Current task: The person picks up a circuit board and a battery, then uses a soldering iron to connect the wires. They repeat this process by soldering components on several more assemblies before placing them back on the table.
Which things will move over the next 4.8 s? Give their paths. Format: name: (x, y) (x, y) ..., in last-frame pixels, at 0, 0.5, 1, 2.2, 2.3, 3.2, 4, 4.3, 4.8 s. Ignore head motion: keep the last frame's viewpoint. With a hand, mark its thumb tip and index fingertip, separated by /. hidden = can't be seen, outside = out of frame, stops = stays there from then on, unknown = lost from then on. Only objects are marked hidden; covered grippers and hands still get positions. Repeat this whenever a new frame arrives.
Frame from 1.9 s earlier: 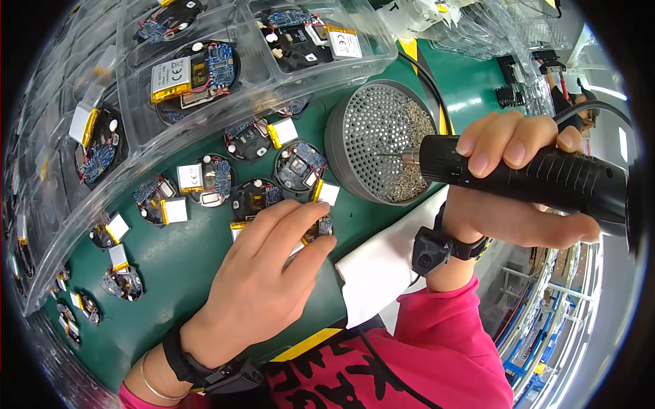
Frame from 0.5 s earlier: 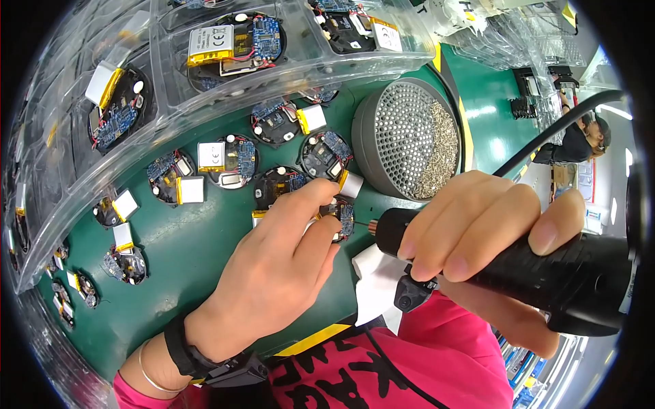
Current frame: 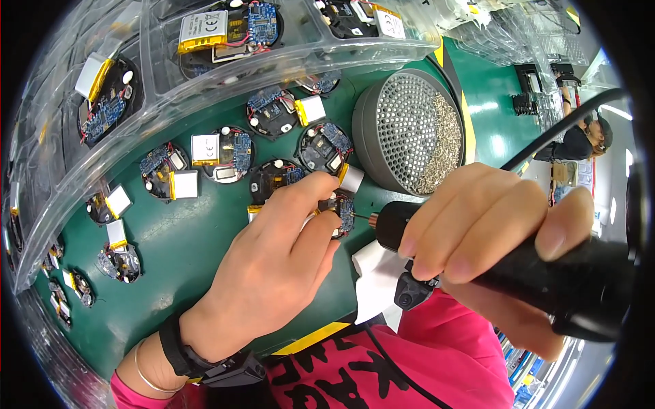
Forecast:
black electric screwdriver: (501, 258) (508, 222) (508, 225) (500, 201) (499, 198) (505, 206) (504, 186) (509, 177) (506, 207)
round circuit assembly with battery: (333, 214) (335, 215) (336, 213) (331, 211) (332, 211) (336, 230) (341, 237) (329, 222) (332, 223)
left hand: (319, 242)/(332, 221) (326, 245)/(336, 223) (325, 250)/(341, 225) (319, 244)/(351, 207) (319, 244)/(352, 207) (323, 256)/(347, 220) (335, 259)/(344, 233) (317, 240)/(334, 216) (320, 243)/(335, 216)
right hand: (528, 378)/(561, 213) (572, 333)/(561, 164) (572, 354)/(566, 177) (589, 311)/(543, 135) (593, 300)/(540, 127) (603, 286)/(569, 135) (601, 216)/(549, 119) (601, 204)/(554, 111) (593, 284)/(572, 151)

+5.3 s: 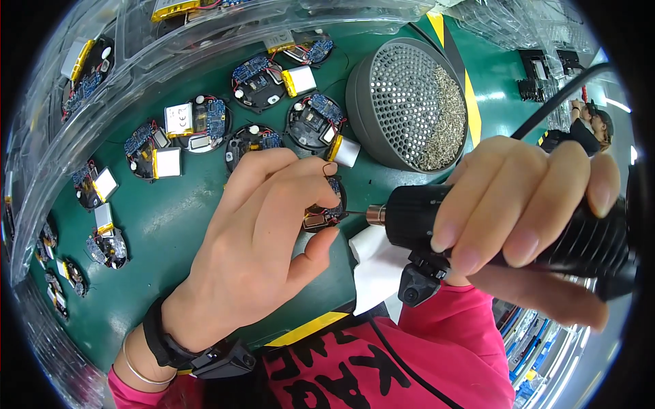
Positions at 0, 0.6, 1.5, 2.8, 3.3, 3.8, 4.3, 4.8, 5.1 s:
black electric screwdriver: (507, 230) (517, 218) (505, 246) (494, 252) (500, 240) (513, 225) (485, 229) (519, 216) (558, 137)
round circuit assembly with battery: (323, 207) (317, 216) (316, 220) (313, 223) (316, 213) (316, 213) (317, 205) (321, 201) (322, 196)
round circuit assembly with battery: (253, 148) (253, 148) (253, 148) (253, 148) (253, 148) (253, 148) (253, 148) (255, 157) (257, 162)
left hand: (315, 226)/(322, 197) (315, 237)/(306, 202) (311, 238)/(303, 210) (306, 241)/(300, 216) (317, 233)/(327, 204) (326, 241)/(328, 224) (310, 235)/(314, 184) (317, 232)/(313, 180) (325, 225)/(329, 177)
right hand: (573, 345)/(592, 190) (564, 360)/(612, 221) (573, 338)/(597, 183) (488, 402)/(584, 275) (563, 363)/(597, 208) (598, 327)/(592, 175) (548, 403)/(613, 132) (566, 376)/(559, 90) (616, 300)/(535, 43)

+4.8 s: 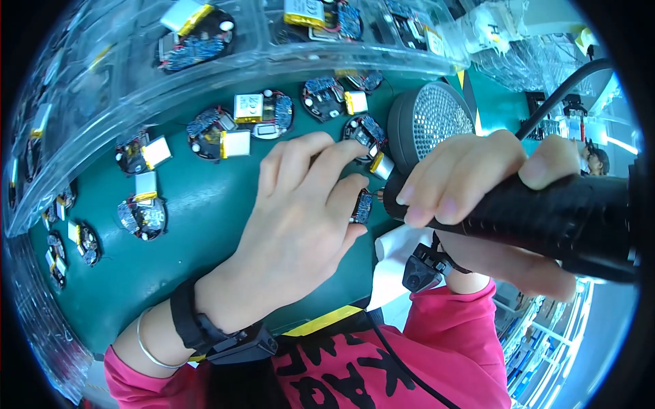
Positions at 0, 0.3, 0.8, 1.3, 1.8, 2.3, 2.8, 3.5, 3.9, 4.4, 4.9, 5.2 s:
black electric screwdriver: (512, 210) (536, 167) (553, 153) (549, 160) (567, 177) (554, 167) (548, 199) (521, 220) (511, 236) (529, 203) (541, 166) (538, 169)
round circuit assembly with battery: (353, 207) (354, 202) (271, 207) stops
round circuit assembly with battery: (310, 164) (310, 167) (311, 171) (313, 186) (357, 214) (352, 199) (356, 195) hidden hidden hidden (356, 200) (359, 201)
left hand: (344, 233)/(351, 187) (351, 228)/(365, 186) (309, 215)/(338, 150) (309, 212)/(341, 163) (356, 247)/(377, 222) (343, 223)/(354, 202) (347, 224)/(361, 194) (340, 228)/(363, 194) unknown
right hand: (558, 323)/(537, 142) (586, 269)/(531, 113) (600, 204)/(564, 115) (589, 219)/(559, 127) (588, 262)/(579, 141) (587, 269)/(577, 132) (594, 296)/(592, 167) (545, 334)/(554, 186) (525, 347)/(541, 218) (579, 301)/(571, 182) (595, 257)/(579, 136) (591, 264)/(580, 141)

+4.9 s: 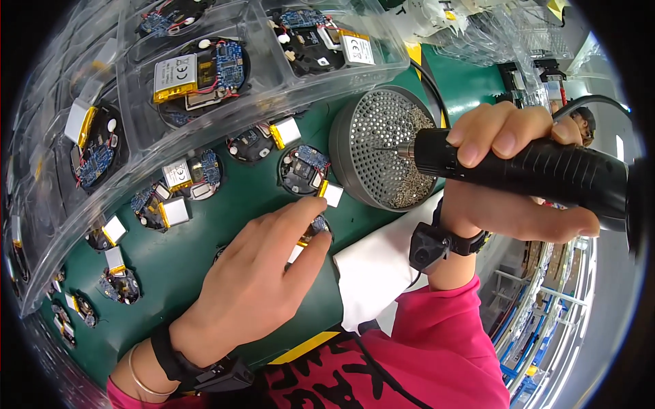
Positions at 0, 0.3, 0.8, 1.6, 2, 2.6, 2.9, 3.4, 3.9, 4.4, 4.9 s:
black electric screwdriver: (520, 169) (517, 173) (491, 244) (476, 282) (487, 220) (487, 219) (483, 229) (468, 241) (471, 239) (499, 194) (487, 211)
left hand: (310, 259)/(317, 232) (304, 261)/(313, 237) (310, 260)/(304, 233) (309, 259)/(314, 231) (316, 259)/(319, 233) (317, 261)/(314, 249) (315, 263)/(316, 241) (304, 263)/(308, 236) (310, 260)/(308, 236) (296, 250)/(297, 243) (288, 254)/(288, 246)
right hand: (589, 267)/(568, 131) (584, 276)/(569, 139) (558, 349)/(558, 202) (503, 375)/(517, 238) (577, 292)/(538, 165) (581, 274)/(543, 154) (565, 310)/(546, 193) (537, 366)/(541, 191) (535, 342)/(507, 181) (577, 269)/(538, 128) (574, 299)/(528, 143)

